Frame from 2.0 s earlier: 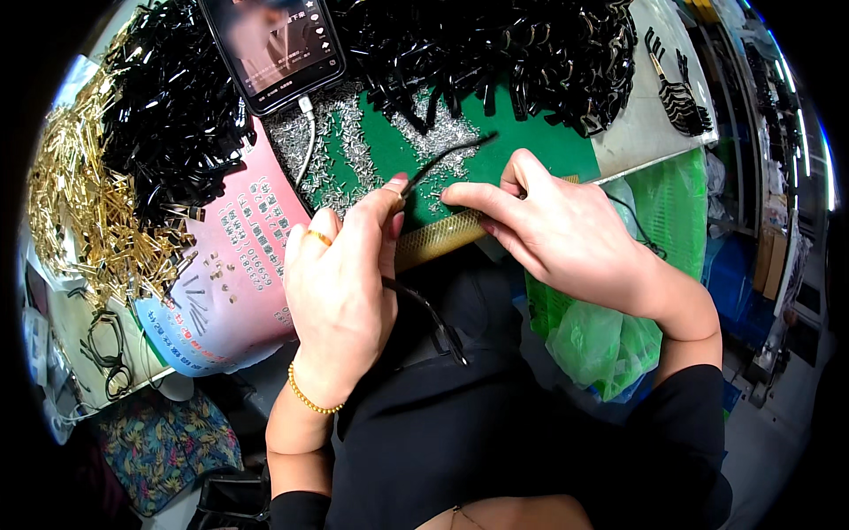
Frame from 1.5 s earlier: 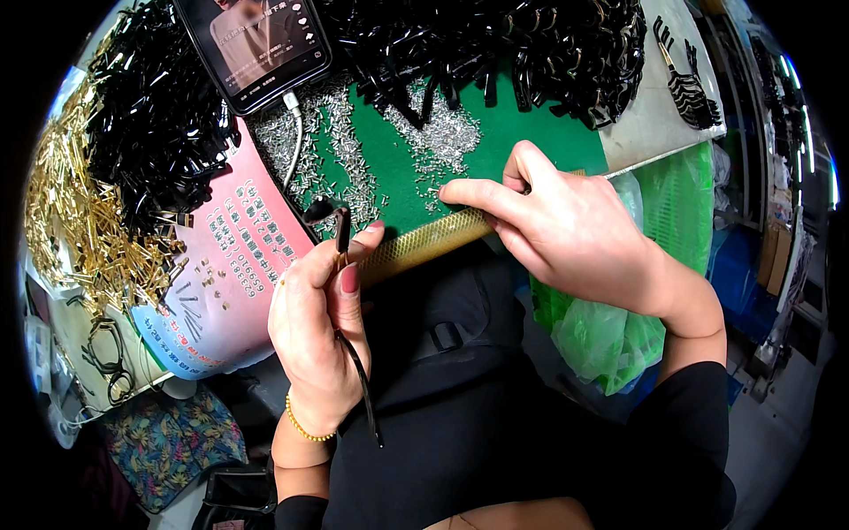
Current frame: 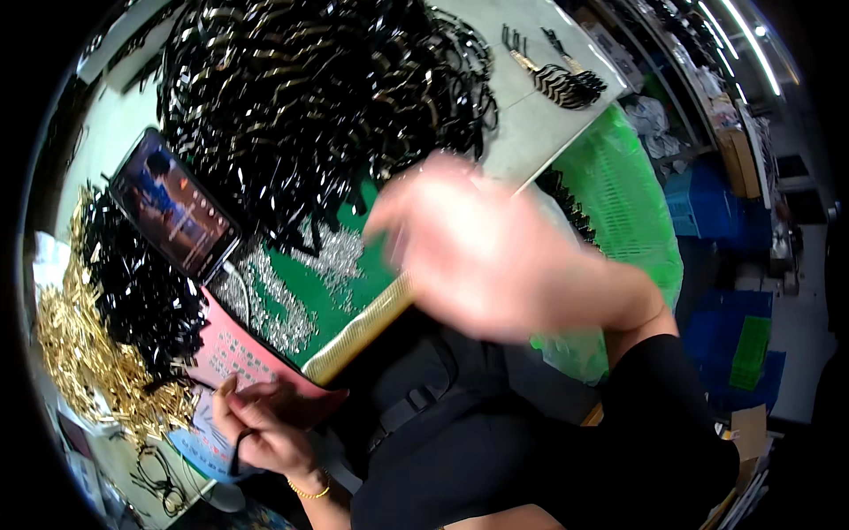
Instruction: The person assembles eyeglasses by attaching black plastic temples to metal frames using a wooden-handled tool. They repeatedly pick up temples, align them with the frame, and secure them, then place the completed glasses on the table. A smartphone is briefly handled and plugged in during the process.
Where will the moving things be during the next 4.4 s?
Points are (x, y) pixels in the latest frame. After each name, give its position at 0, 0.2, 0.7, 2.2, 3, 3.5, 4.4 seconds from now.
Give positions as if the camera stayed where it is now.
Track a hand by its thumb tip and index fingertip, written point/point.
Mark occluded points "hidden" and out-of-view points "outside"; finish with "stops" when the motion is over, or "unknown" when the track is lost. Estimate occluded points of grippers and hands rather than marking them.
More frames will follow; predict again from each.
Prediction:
black electric screwdriver: hidden (532, 72) (524, 88) (380, 325) (395, 293) (356, 340) (351, 336)
black eyeglass frame front: hidden hidden hidden (282, 391) (280, 378) (303, 421) (324, 410)
black and gold temple arm: (237, 448) (225, 421) (224, 420) (268, 427) (195, 418) (221, 366) (249, 350)
black and gold temple arm: (186, 382) (180, 362) (184, 359) (246, 355) (161, 368) (206, 381) (214, 370)
left hand: (240, 391)/(233, 369) (223, 383)/(219, 361) (225, 382)/(225, 360) (261, 387)/(257, 368) (205, 381)/(209, 356) (240, 368)/(234, 351) (257, 365)/(251, 349)
right hand: (421, 233)/(406, 199) (481, 36)/(498, 35) (464, 50)/(476, 60) (382, 339)/(360, 310) (387, 311)/(331, 296) (370, 362)/(309, 368) (369, 352)/(312, 362)

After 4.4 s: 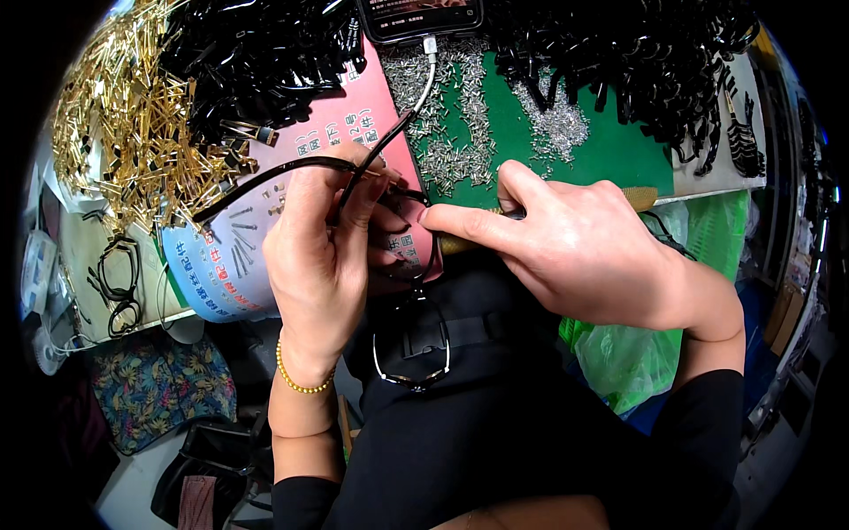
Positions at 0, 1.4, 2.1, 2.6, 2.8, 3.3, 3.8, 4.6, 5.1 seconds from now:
black electric screwdriver: (517, 213) (508, 185) (558, 206) (583, 191) (580, 193) (516, 245) (622, 216) (609, 209) (538, 253)
black eyeglass frame front: (414, 285) (408, 292) (358, 181) (358, 181) (358, 181) (350, 137) (360, 140) (368, 132) (105, 295)
black and gold temple arm: (369, 159) (376, 147) (168, 240) (314, 377) (359, 408) (329, 347) (372, 373) (369, 352) hidden
black and gold temple arm: (285, 167) (308, 121) (204, 53) (204, 53) (204, 53) (153, 86) (158, 62) (155, 98) hidden
left hand: (368, 183)/(373, 159) (367, 178)/(372, 168) (212, 239)/(208, 203) (339, 328)/(322, 338) (375, 319)/(362, 335) (386, 279)/(367, 276) (382, 262)/(379, 270) (388, 263)/(377, 246) (135, 250)/(125, 260)
right hand: (519, 244)/(447, 218) (479, 195)/(445, 155) (532, 224)/(484, 182) (560, 206)/(519, 169) (558, 208)/(513, 175) (517, 259)/(435, 240) (509, 250)/(422, 234) (464, 231)/(423, 198) (511, 212)/(487, 204)

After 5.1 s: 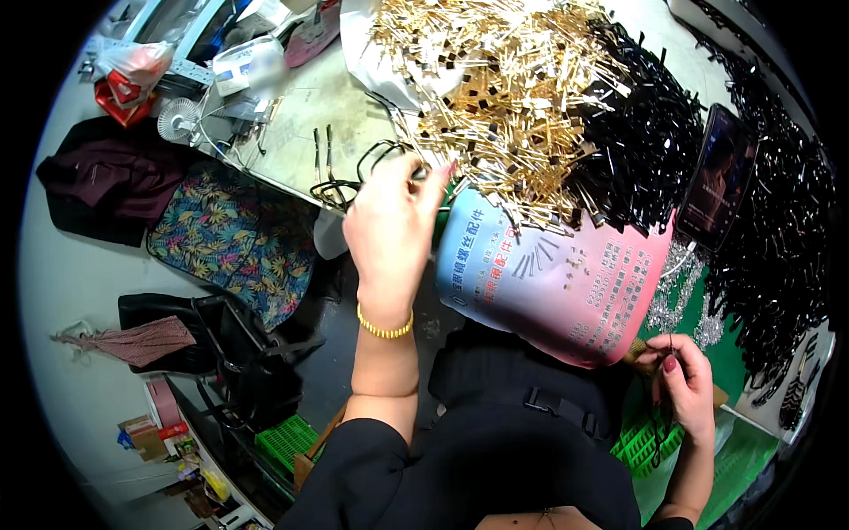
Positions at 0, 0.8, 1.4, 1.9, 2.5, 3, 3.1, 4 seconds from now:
black electric screwdriver: (659, 387) (739, 384) (715, 290) (708, 395) (685, 409) (701, 379) (700, 375) (679, 386)
black eyeglass frame front: (375, 166) (356, 167) stops
black and gold temple arm: hidden hidden hidden (685, 356) (657, 390) (680, 296) (665, 288) (672, 304)
gold metal temple piece: hidden hidden (644, 311) (668, 339) (634, 382) (653, 329) (639, 325) (641, 327)
left hand: (440, 174)/(415, 167) (464, 149)/(470, 140) (636, 322)/(647, 306) (664, 348)/(680, 331) (623, 374)/(649, 373) (648, 337)/(661, 302) (640, 335)/(647, 301) (632, 337)/(647, 319)
right hand: (664, 356)/(652, 344) (737, 371)/(738, 365) (708, 296)/(722, 303) (691, 385)/(697, 365) (666, 414)/(679, 389) (687, 387)/(684, 351) (683, 381)/(681, 350) (670, 375)/(661, 341)

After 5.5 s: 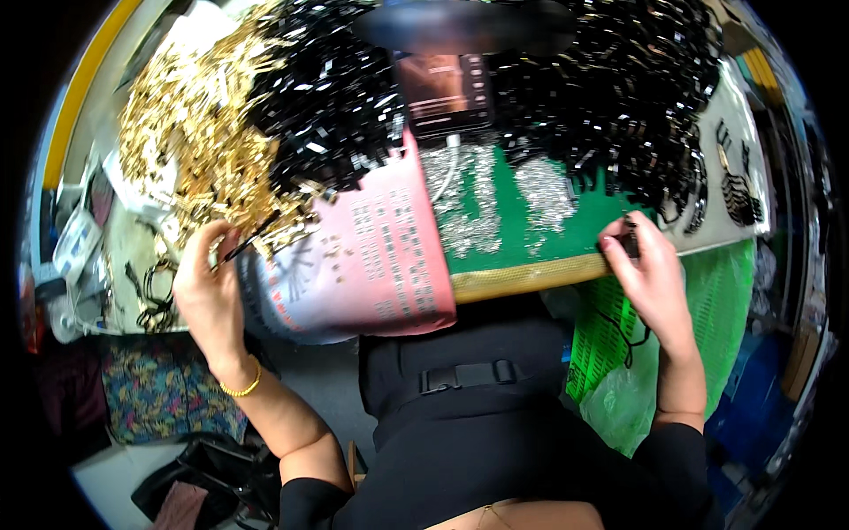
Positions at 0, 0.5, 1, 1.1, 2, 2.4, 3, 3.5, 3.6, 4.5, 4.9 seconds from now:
black electric screwdriver: (630, 242) (624, 274) (579, 288) (580, 297) (592, 257) (546, 301) (552, 282) (704, 279) (713, 277) (573, 260) (566, 257)
black and gold temple arm: (249, 238) (442, 379) (477, 383) (478, 375) (438, 351) (465, 333) (399, 331) (342, 328) (318, 357) (376, 325) (252, 250)
black and gold temple arm: hidden (620, 266) (564, 279) (562, 289) (423, 225) (467, 215) (371, 212) (291, 213) (252, 252) (318, 201) (251, 209)
gold metal temple piece: hidden (478, 306) (505, 308) (507, 310) (443, 270) (458, 260) (400, 254) (349, 249) (319, 271) (374, 244) (332, 227)
left hand: (229, 245)/(223, 227) (466, 311)/(472, 297) (494, 317)/(501, 305) (493, 319)/(499, 307) (444, 279)/(447, 266) (458, 272)/(462, 252) (426, 265)/(427, 244) (351, 262)/(350, 226) (326, 283)/(323, 240) (374, 257)/(381, 234) (322, 228)/(329, 205)
right hand: (609, 241)/(619, 239) (577, 274)/(575, 269) (526, 293)/(532, 287) (534, 304)/(539, 288) (576, 276)/(548, 245) (529, 303)/(492, 256) (551, 313)/(557, 277) (728, 206)/(725, 214) (748, 220)/(734, 219) (559, 280)/(521, 246) (558, 277)/(510, 240)

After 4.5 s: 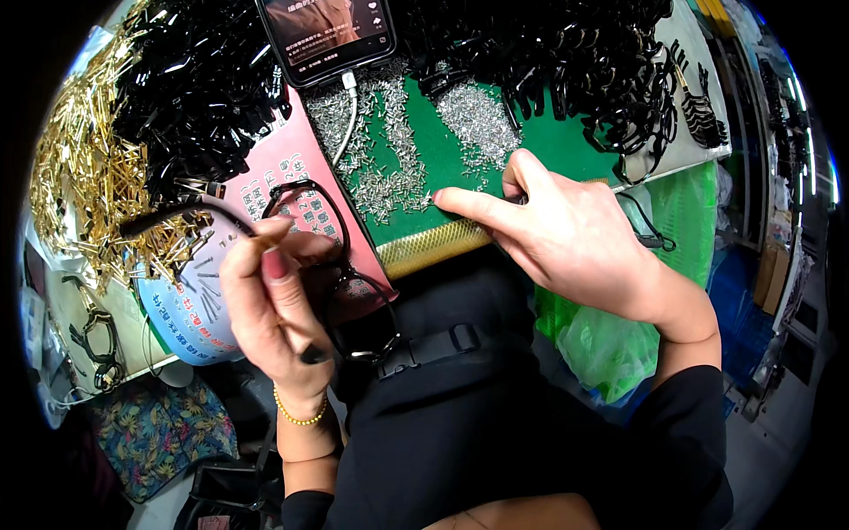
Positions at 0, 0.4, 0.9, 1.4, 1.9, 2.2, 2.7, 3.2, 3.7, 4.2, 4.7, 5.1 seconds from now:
black electric screwdriver: (525, 201) (516, 198) (462, 244) (450, 233) (442, 229) (445, 233) (469, 202) (517, 203) (514, 207) (587, 242) (592, 240) (590, 235)
black eyeglass frame front: (342, 268) (342, 270) (366, 324) (373, 328) (373, 325) (377, 323) (370, 298) (317, 237) (317, 237) (286, 199) stops
black and gold temple arm: (299, 338) (136, 297) (296, 194) (348, 197) (330, 174) (338, 182) (219, 234) (119, 299) (335, 456) (299, 396) (327, 403) (314, 394)
black and gold temple arm: (196, 205) (129, 243) (242, 197) (270, 212) (268, 154) (270, 172) (239, 184) (155, 139) (155, 139) (108, 168) (111, 165) (117, 153)
gold metal temple piece: (265, 241) (210, 237) (304, 223) hidden hidden hidden hidden (246, 138) (246, 138) (181, 143) (184, 138) (187, 129)
left hand: (272, 255)/(277, 223) (201, 240)/(207, 207) (305, 232)/(314, 213) (315, 251)/(331, 224) (326, 227)/(322, 220) (319, 224)/(330, 219) (291, 211)/(302, 192) (157, 326)/(161, 262) (343, 365)/(327, 378) (347, 310)/(325, 314) (342, 301)/(335, 300) (332, 301)/(324, 301)
right hand: (512, 227)/(457, 195) (510, 224)/(442, 190) (467, 266)/(377, 254) (464, 258)/(380, 247) (447, 247)/(367, 234) (437, 248)/(368, 235) (449, 219)/(408, 198) (502, 223)/(450, 196) (504, 234)/(430, 195) (447, 279)/(365, 272) (452, 281)/(371, 273) (452, 285)/(366, 275)

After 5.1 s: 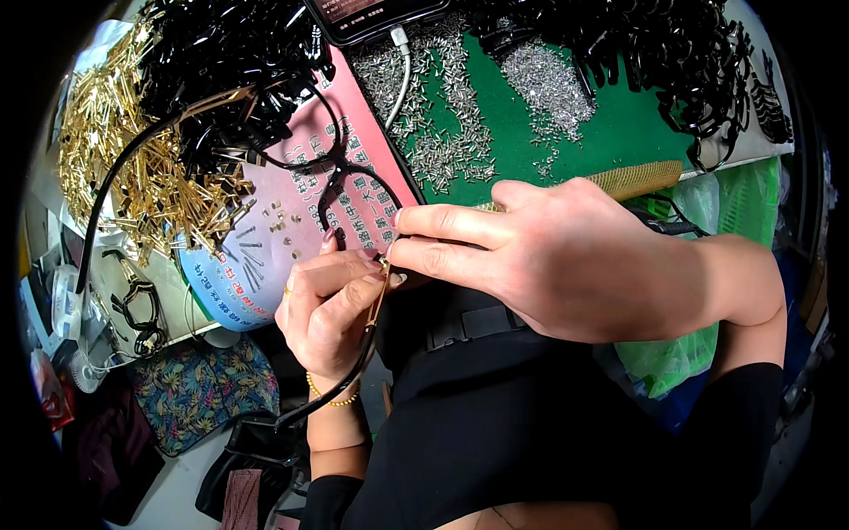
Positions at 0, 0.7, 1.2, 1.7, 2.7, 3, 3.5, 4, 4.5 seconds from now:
black electric screwdriver: (663, 225) (667, 151) (665, 113) (696, 163) (672, 208) (665, 205) (659, 183) (656, 184) (666, 186)
black eyeglass frame front: (337, 162) (357, 158) (132, 320) (139, 352) (133, 313) (150, 307) (141, 305) stops
black and gold temple arm: (356, 371) (349, 353) hidden hidden hidden hidden hidden hidden hidden
black and gold temple arm: (143, 135) (179, 118) hidden hidden hidden hidden hidden hidden hidden
gold metal temple piece: (215, 102) (246, 81) hidden hidden hidden hidden hidden hidden hidden
black plastic temple tip: hidden hidden hidden hidden (680, 145) (674, 142) (664, 149) (659, 155) (671, 165)
left hand: (383, 273)/(372, 275) (383, 265)/(372, 266) (139, 270)/(132, 278) (138, 277)/(129, 279) (150, 303)/(130, 317) (145, 300)/(134, 305) (182, 251)/(170, 241) (151, 275)/(143, 272) (204, 281)/(198, 269)
right hand: (512, 264)/(419, 249) (531, 196)/(537, 172) (619, 74)/(641, 87) (668, 94)/(675, 103) (661, 162)/(665, 152) (645, 163)/(651, 149) (620, 171)/(632, 159) (614, 182)/(621, 172) (618, 189)/(630, 173)

